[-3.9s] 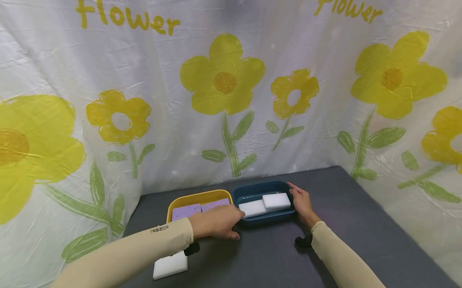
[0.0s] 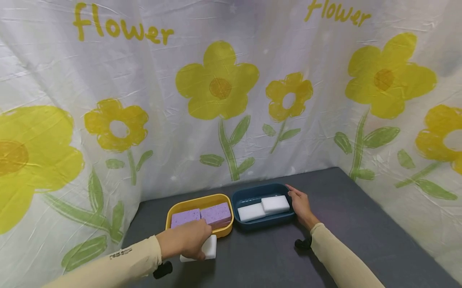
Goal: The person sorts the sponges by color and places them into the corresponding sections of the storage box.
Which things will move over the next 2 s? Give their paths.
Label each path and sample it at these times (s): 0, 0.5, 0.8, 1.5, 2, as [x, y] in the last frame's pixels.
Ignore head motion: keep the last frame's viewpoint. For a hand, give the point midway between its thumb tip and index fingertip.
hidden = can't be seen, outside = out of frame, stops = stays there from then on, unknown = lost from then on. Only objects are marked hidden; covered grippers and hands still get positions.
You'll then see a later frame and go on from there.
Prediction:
white rectangular sponge: [201, 249] [220, 229] [232, 214] [252, 204] hidden
left hand: [202, 248] [220, 228] [233, 215] [250, 206] unknown

